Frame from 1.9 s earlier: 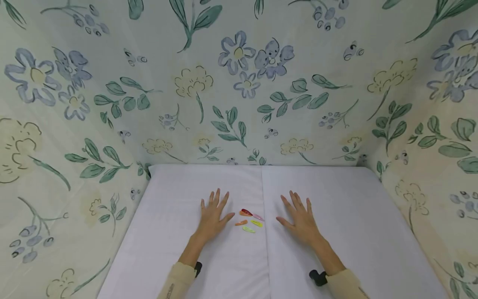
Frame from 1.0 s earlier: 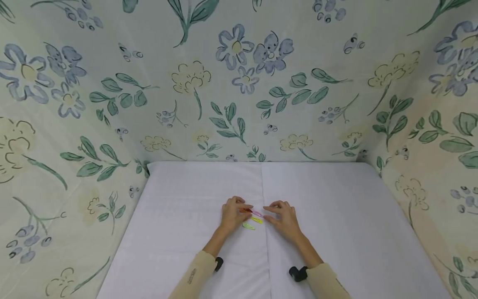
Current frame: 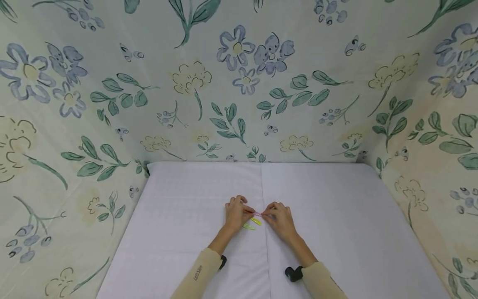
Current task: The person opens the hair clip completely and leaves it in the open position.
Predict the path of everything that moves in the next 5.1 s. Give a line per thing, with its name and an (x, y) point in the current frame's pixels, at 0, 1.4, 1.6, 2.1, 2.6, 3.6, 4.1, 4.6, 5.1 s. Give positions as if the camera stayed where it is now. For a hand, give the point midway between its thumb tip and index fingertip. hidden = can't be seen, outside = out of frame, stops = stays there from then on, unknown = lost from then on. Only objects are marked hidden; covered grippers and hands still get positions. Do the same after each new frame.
pink hair clip: (258, 213) (255, 207) (254, 207) (252, 206) (252, 208) (251, 196) (249, 193) stops
left hand: (258, 214) (254, 209) (254, 207) (252, 206) (253, 208) (250, 197) (248, 192) stops
right hand: (266, 217) (263, 211) (262, 210) (261, 209) (261, 208) (258, 198) (257, 193) stops

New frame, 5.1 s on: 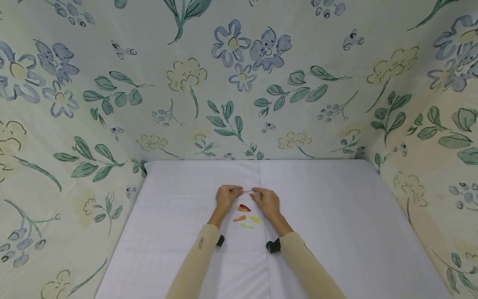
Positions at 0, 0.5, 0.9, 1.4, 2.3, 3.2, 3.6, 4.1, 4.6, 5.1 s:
left hand: (246, 190) (240, 198) (246, 207) (246, 210) (245, 214) (249, 211) (248, 207) stops
right hand: (255, 193) (257, 195) (258, 203) (257, 209) (253, 216) (256, 213) (254, 208) stops

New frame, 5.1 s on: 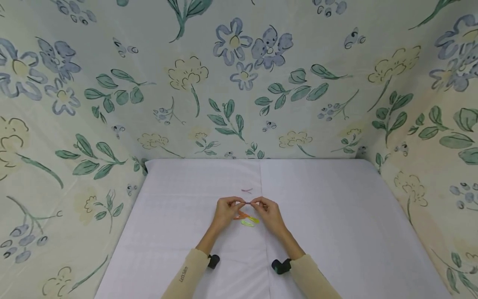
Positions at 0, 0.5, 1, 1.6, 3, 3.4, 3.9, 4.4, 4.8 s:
left hand: (249, 204) (248, 203) (249, 205) (248, 202) (245, 196) stops

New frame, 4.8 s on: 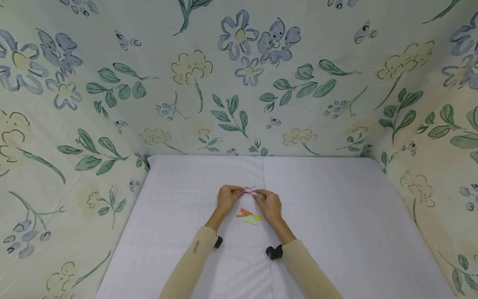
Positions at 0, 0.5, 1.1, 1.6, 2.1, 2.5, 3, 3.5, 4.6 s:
coral orange hair clip: (246, 212) (246, 212) (246, 212) (248, 212) (249, 213) (249, 212) (250, 208) (250, 207) (249, 202)
left hand: (247, 191) (245, 199) (248, 208) (249, 212) (250, 214) (250, 214) (252, 209) (251, 208) (250, 203)
right hand: (258, 194) (261, 197) (260, 209) (256, 214) (256, 214) (257, 212) (255, 210) (256, 209) (256, 205)

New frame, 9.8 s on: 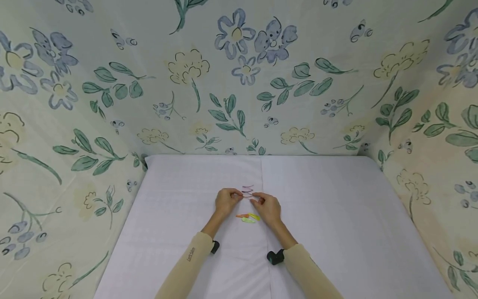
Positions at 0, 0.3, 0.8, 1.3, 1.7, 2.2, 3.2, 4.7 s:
yellow hair clip: (255, 217) (255, 217) (255, 217) (255, 217) (254, 215) (254, 215) (251, 213) (249, 207)
left hand: (246, 197) (244, 197) (245, 209) (249, 214) (250, 216) (249, 217) (251, 215) (248, 207)
right hand: (256, 198) (256, 198) (259, 202) (260, 216) (260, 218) (261, 218) (259, 214) (256, 208)

